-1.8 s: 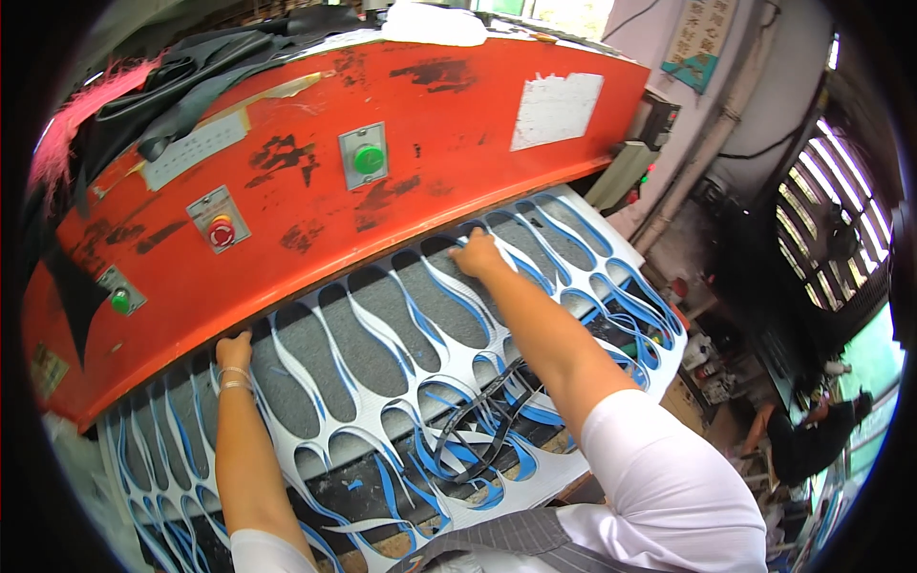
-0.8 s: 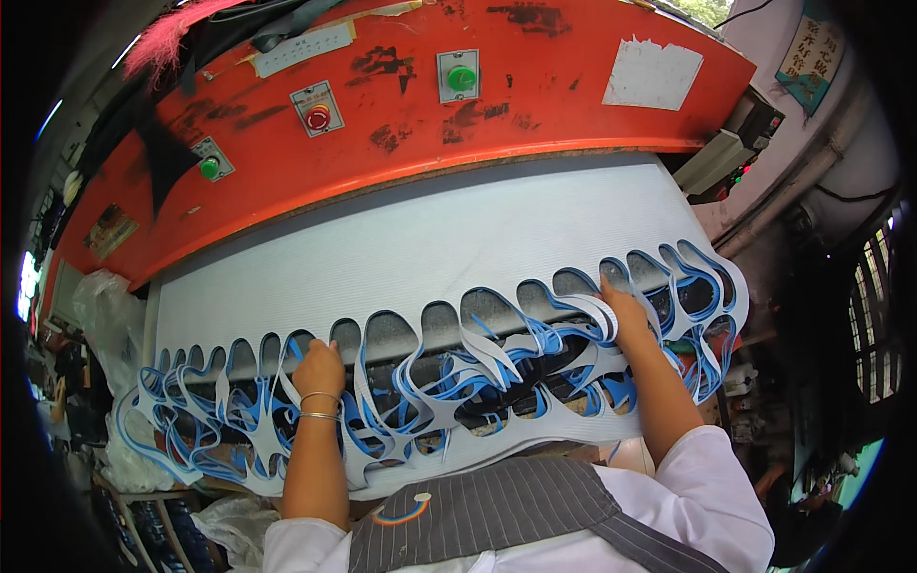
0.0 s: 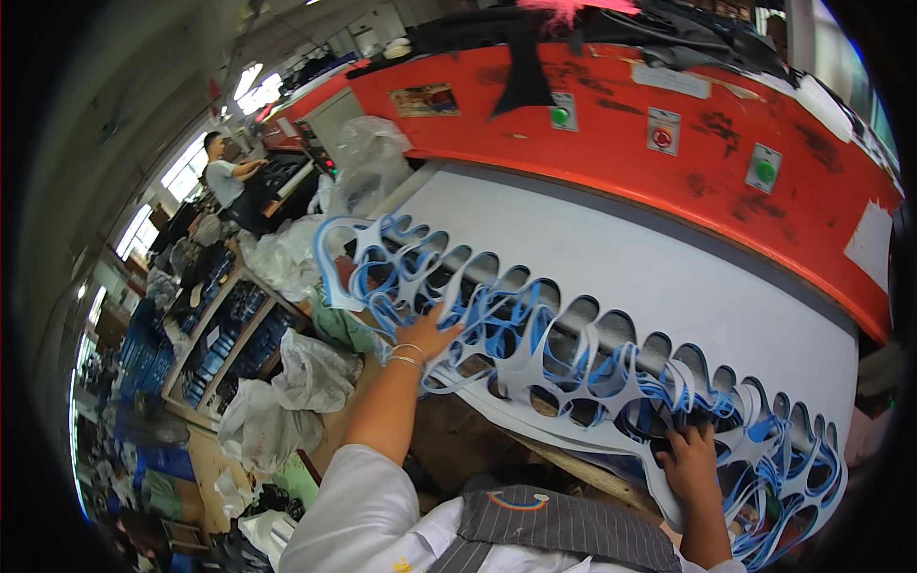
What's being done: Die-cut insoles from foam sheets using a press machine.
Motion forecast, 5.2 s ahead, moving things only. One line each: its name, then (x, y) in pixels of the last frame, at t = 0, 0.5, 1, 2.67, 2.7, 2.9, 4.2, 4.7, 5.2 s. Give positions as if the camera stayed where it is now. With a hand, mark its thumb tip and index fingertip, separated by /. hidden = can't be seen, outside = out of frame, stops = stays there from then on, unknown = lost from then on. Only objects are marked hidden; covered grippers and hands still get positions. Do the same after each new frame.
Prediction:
white and blue foam sheet: (587, 308) (540, 304) (512, 304) (626, 300) (625, 295) (600, 291) (476, 218) (498, 219) (566, 243)
sole-shaped metal cutting die: (662, 420) (685, 409) (581, 470) (611, 231) (611, 231) (611, 231) (441, 172) (442, 165) (444, 154)
left hand: (463, 329)/(439, 305) (442, 337)/(432, 303) (335, 371)/(361, 350) (466, 214)/(462, 198) (463, 215)/(460, 198) (467, 226)/(464, 209) (422, 207)/(422, 197) (429, 198)/(427, 191) (437, 164)/(431, 150)
right hand: (661, 458)/(671, 434) (681, 442)/(688, 431) (589, 514)/(612, 510) (727, 327)/(747, 339) (726, 329)/(747, 341) (728, 350)/(749, 356) (474, 176)/(479, 182) (472, 169)/(480, 174) (565, 122)/(577, 108)

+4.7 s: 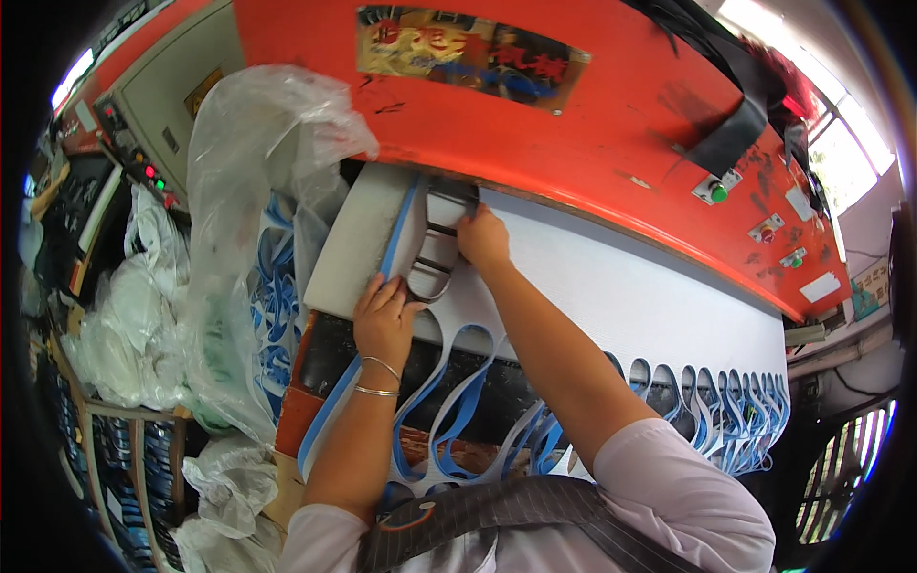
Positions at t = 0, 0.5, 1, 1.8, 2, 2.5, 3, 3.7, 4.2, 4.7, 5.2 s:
white and blue foam sheet: (595, 344) (636, 328) (661, 351) (621, 371) (601, 383) (549, 430) stops
sole-shaped metal cutting die: (441, 238) (454, 219) (471, 241) (520, 306) (539, 333) (431, 278) (418, 292) (420, 295) (492, 337) (617, 409) (662, 461)
stack of white and blue insoles: hidden hidden hidden hidden hidden hidden hidden hidden (484, 325) (609, 404) (651, 454)
left hand: (421, 306)/(403, 287) (437, 241)/(414, 207) (756, 271)/(736, 270) (578, 421)/(556, 421) (572, 436)/(553, 435) (426, 380)/(431, 363) (392, 371)/(393, 368) (392, 369)/(379, 328) (389, 356)/(383, 326) (493, 164)/(485, 135) (669, 242)/(664, 208)
right hand: (467, 218)/(474, 219) (733, 238)/(746, 220) (815, 275)/(817, 288) (837, 276)/(845, 272) (784, 292)/(794, 276) (428, 338)/(425, 321) (403, 375)/(407, 368) (402, 334)/(415, 310) (513, 344)/(496, 307) (613, 424)/(588, 393) (667, 461)/(644, 432)

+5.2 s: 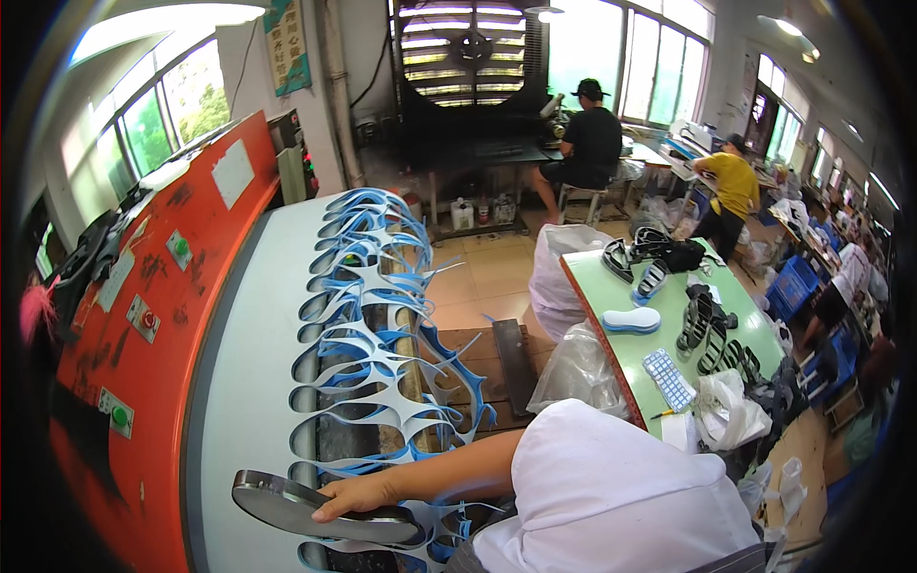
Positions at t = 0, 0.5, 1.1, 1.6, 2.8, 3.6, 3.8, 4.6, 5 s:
white and blue foam sheet: (308, 358) (308, 358) (308, 358) (308, 358) (308, 358) (308, 358) (308, 358) (317, 488) (329, 485)
sole-shaped metal cutting die: (327, 511) (242, 527) (298, 431) (255, 480) outside hidden hidden hidden outside
stack of white and blue insoles: (327, 521) (317, 522) (298, 523) outside outside stops
left hand: (171, 524)/(157, 514) outside/(193, 562) (253, 471)/(221, 465) outside outside (123, 443)/(134, 453) (124, 456)/(139, 470) outside outside
right hand: (316, 520)/(314, 524) outside/(254, 541) (336, 430)/(312, 450) (272, 458)/(260, 468) outside (147, 246)/(160, 228) (142, 260)/(164, 235) (305, 550)/(300, 526) (341, 558)/(335, 521)

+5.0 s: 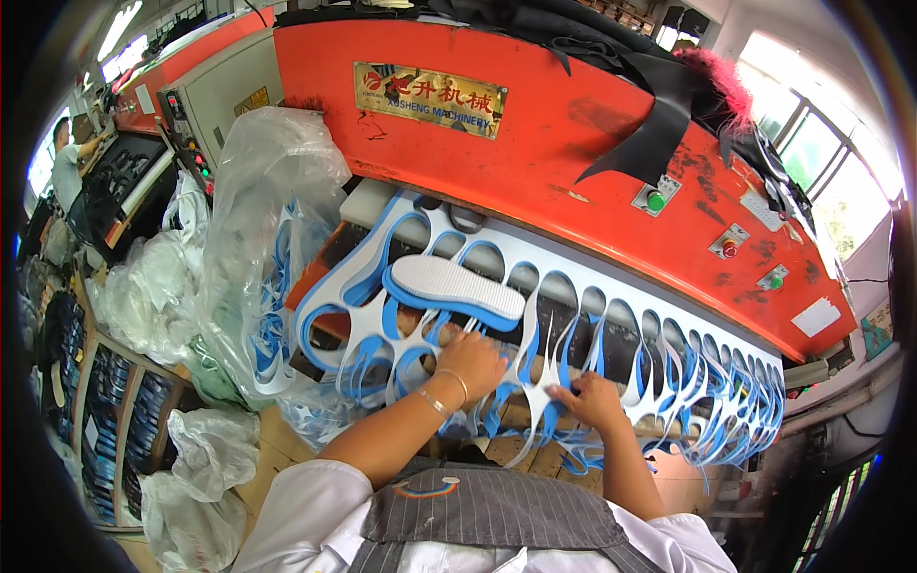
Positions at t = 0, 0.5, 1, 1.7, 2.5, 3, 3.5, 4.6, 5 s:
white and blue foam sheet: (559, 351) (526, 369) (526, 369) (526, 369) (526, 369) (526, 369) (526, 369) (550, 377) (544, 371)
sole-shaped metal cutting die: (464, 218) (428, 245) (412, 241) (429, 244) (461, 253) (467, 250) hidden hidden (479, 276)
left hand: (506, 362)/(486, 364) (418, 299)/(416, 292) (405, 294)/(399, 289) (416, 291)/(393, 247) (443, 230)/(447, 217) (448, 228)/(456, 220) (526, 267)/(532, 262) (522, 416)/(506, 413) (501, 428)/(493, 430)
right hand: (551, 391)/(576, 393) (436, 306)/(436, 293) (419, 298)/(411, 290) (414, 245)/(409, 238) (457, 250)/(486, 232) (446, 301)/(468, 272) (663, 280)/(697, 265) (693, 332)/(689, 343) (533, 318)/(533, 312)

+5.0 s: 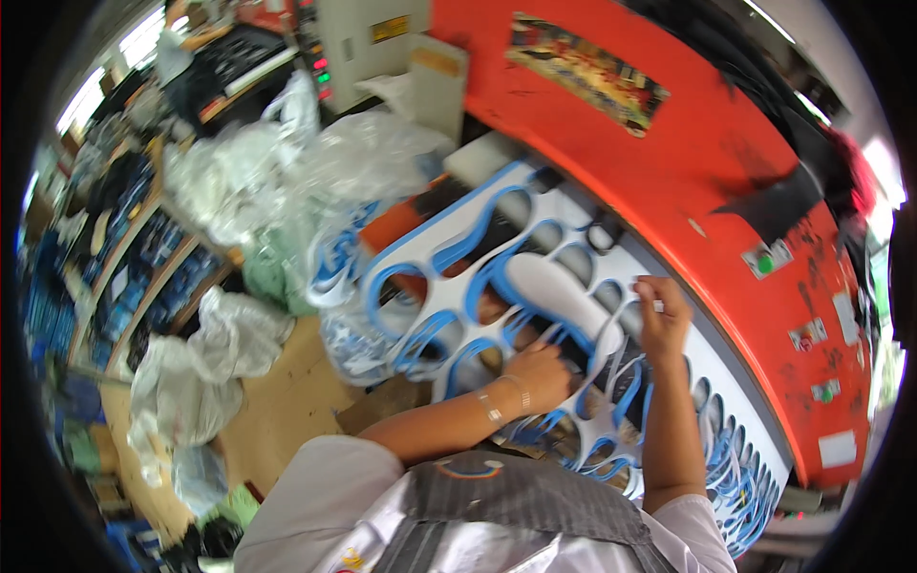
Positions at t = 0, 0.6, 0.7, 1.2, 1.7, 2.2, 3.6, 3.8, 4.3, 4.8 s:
white and blue foam sheet: (602, 358) (602, 302) (602, 302) (602, 302) (602, 302) (602, 302) (602, 302) (602, 302) (619, 380) (588, 374)
sole-shaped metal cutting die: (603, 232) (586, 207) (584, 203) (580, 199) (603, 214) (610, 263) hidden hidden hidden (644, 270)
left hand: (557, 391)/(548, 391) (548, 269)/(550, 265) (549, 267)/(550, 263) (552, 262)/(550, 253) (570, 264)/(557, 244) (579, 239)/(593, 235) (765, 281)/(743, 278) (692, 294)/(669, 297) (624, 368)/(604, 362) (618, 349)/(601, 341)
right hand: (638, 288)/(638, 283) (559, 275)/(560, 268) (558, 271)/(559, 266) (583, 228)/(573, 203) (592, 226)/(596, 210) (618, 247)/(627, 257) (829, 381)/(826, 397) (783, 379)/(801, 371) (660, 346)/(666, 332) (655, 307)/(658, 293)

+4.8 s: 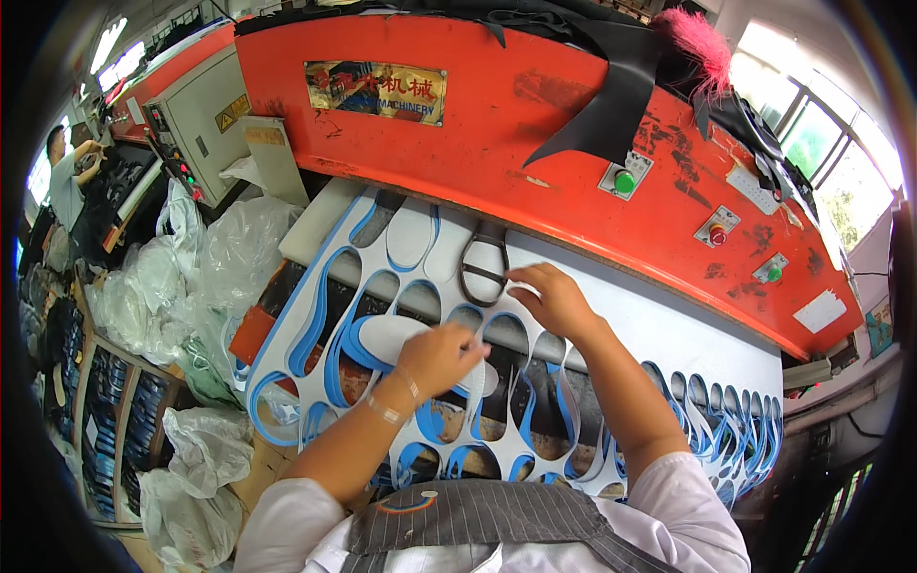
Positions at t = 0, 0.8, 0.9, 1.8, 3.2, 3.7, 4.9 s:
white and blue foam sheet: (530, 351) (530, 351) (530, 351) (530, 351) (530, 351) (591, 355) (534, 368)
sole-shaped metal cutting die: (484, 261) (454, 292) (449, 294) (517, 295) hidden hidden (513, 281)
left hand: (487, 353)/(470, 350) (457, 350)/(451, 349) (453, 349)/(447, 347) (478, 272)/(483, 253) (636, 205)/(617, 211) (554, 383)/(534, 385) (523, 330)/(503, 323)
right hand: (514, 293)/(511, 276) (464, 305)/(433, 281) (454, 297)/(427, 279) (534, 279)/(540, 281) (781, 256)/(790, 274) (572, 435)/(575, 402) (501, 285)/(492, 280)

